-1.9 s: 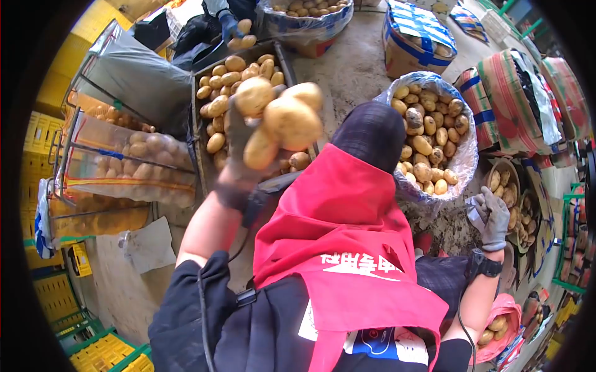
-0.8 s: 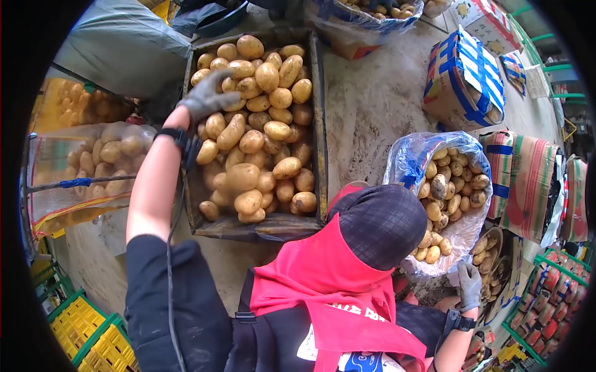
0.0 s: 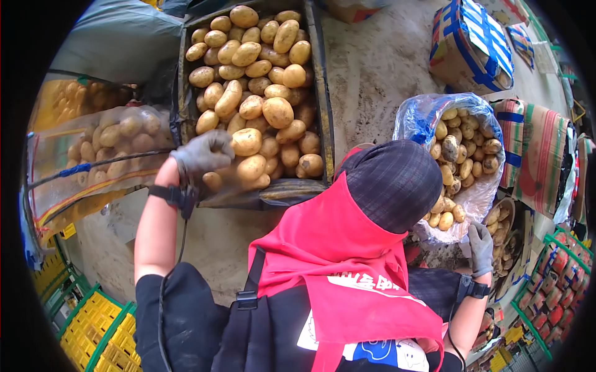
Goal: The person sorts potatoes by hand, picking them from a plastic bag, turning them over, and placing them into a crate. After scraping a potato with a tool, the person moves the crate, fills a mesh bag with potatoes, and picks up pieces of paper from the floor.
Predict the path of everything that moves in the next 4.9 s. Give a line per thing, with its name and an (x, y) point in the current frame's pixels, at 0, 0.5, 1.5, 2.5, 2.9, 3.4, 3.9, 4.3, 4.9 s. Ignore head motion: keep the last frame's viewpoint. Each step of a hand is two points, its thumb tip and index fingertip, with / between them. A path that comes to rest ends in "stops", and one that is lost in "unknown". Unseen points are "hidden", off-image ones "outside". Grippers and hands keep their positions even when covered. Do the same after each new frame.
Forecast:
large round potato: (277, 113) (277, 113) (277, 113) (306, 127) hidden hidden hidden hidden hidden
pale oblong potato: hidden (249, 50) (289, 142) hidden hidden hidden hidden hidden hidden
left hand: (229, 161)/(230, 157) (257, 61)/(250, 38) (282, 140)/(282, 118) (307, 137)/(299, 103) (282, 176)/(290, 166) (298, 175)/(295, 170) (293, 190)/(292, 182) (312, 190)/(305, 190) outside
right hand: (472, 228)/(472, 224) (471, 237)/(471, 233) (465, 230)/(466, 225) (468, 242)/(469, 237) (486, 251)/(490, 244) (440, 258)/(448, 251) (429, 239)/(427, 234) (428, 232)/(426, 225) (545, 305)/(540, 297)

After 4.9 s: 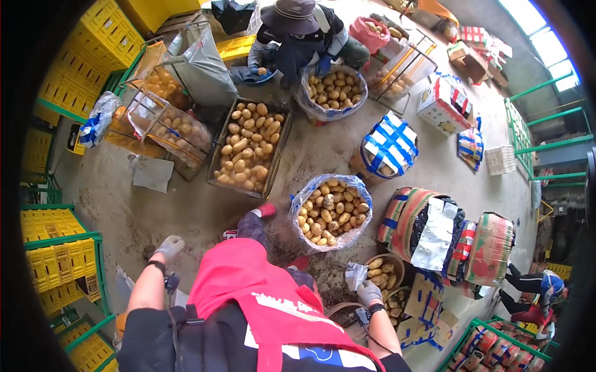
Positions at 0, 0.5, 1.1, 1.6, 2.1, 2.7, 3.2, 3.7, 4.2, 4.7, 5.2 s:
dark-lined crate of potatoes: (249, 147) (249, 147) (249, 147) (249, 147) (249, 147) (240, 166) (240, 173) (212, 192) (189, 207) (181, 214) (152, 213)
left hand: (182, 244)/(183, 247) (77, 210)/(84, 208) (127, 188)/(134, 189) (128, 178)/(129, 179) (163, 191)/(168, 184) (213, 182)/(217, 177) (215, 182)/(218, 181) (186, 204)/(193, 203) (171, 208)/(175, 209) (172, 209)/(176, 210) (150, 199)/(155, 201)
right hand: (360, 284)/(362, 283) (308, 271)/(316, 274) (193, 199)/(206, 199) (219, 247)/(227, 246) (215, 225)/(225, 221) (228, 189)/(229, 182) (228, 186)/(229, 182) (197, 212)/(198, 210) (180, 220)/(181, 219) (181, 220)/(184, 217) (153, 213)/(156, 212)

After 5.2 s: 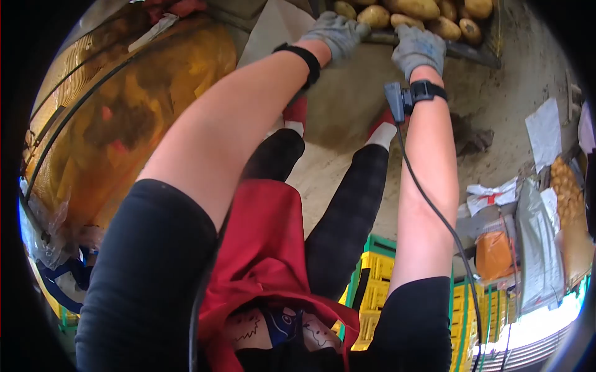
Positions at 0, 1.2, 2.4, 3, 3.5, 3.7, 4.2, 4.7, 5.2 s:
dark-lined crate of potatoes: (417, 15) outside stops
crumpled plastic bag with blue tape: (54, 259) (54, 259) (102, 205) (112, 190) (102, 195) (81, 204) (59, 230) (115, 180) hidden
crumpled clear plastic scrap: hidden (204, 178) (50, 227) (89, 151) (90, 186) (75, 205) (54, 229) hidden hidden
left hand: (349, 40)/(359, 30) (184, 195)/(183, 180) (69, 243)/(53, 234) (65, 219)/(52, 209) (78, 233)/(79, 215) (101, 244)/(106, 231) (72, 270)/(72, 265) (88, 157)/(99, 143) (115, 127)/(127, 118)
right hand: (403, 42)/(401, 32) (278, 182)/(295, 142) (68, 168)/(71, 147) (94, 157)/(102, 146) (75, 167)/(84, 151) (54, 192)/(54, 168) (50, 231)/(41, 211) (98, 165)/(100, 139) (126, 130)/(135, 106)

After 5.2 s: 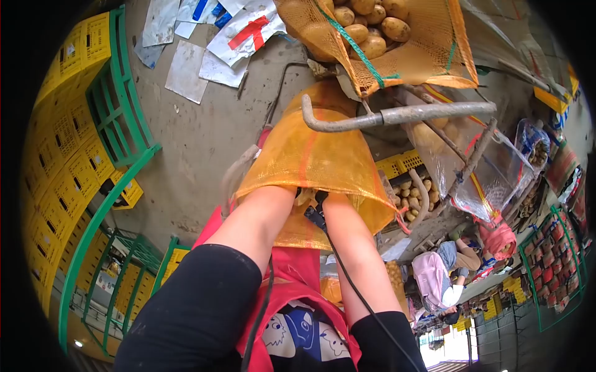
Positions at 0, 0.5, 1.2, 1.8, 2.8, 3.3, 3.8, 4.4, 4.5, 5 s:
stained white paper sheet: (161, 20) (161, 20) (161, 20) (161, 20) (161, 20) (169, 16) outside hidden hidden (61, 160)
gray paper sheet with blue print: (148, 52) (148, 52) (148, 52) (148, 52) (148, 52) (148, 52) (134, 44) hidden hidden (45, 159)
left hand: (311, 155)/(307, 145) (316, 157)/(313, 147) (203, 265)/(214, 256) (109, 223)/(110, 219) (87, 114)/(87, 105) (94, 108)/(95, 101) (96, 120)/(97, 111) (51, 136)/(57, 113) unknown
right hand: (305, 158)/(316, 146) (304, 156)/(315, 144) (329, 246)/(335, 230) (79, 187)/(75, 165) (137, 30)/(152, 24) (170, 28)/(181, 25) (162, 7)/(176, 3) unknown

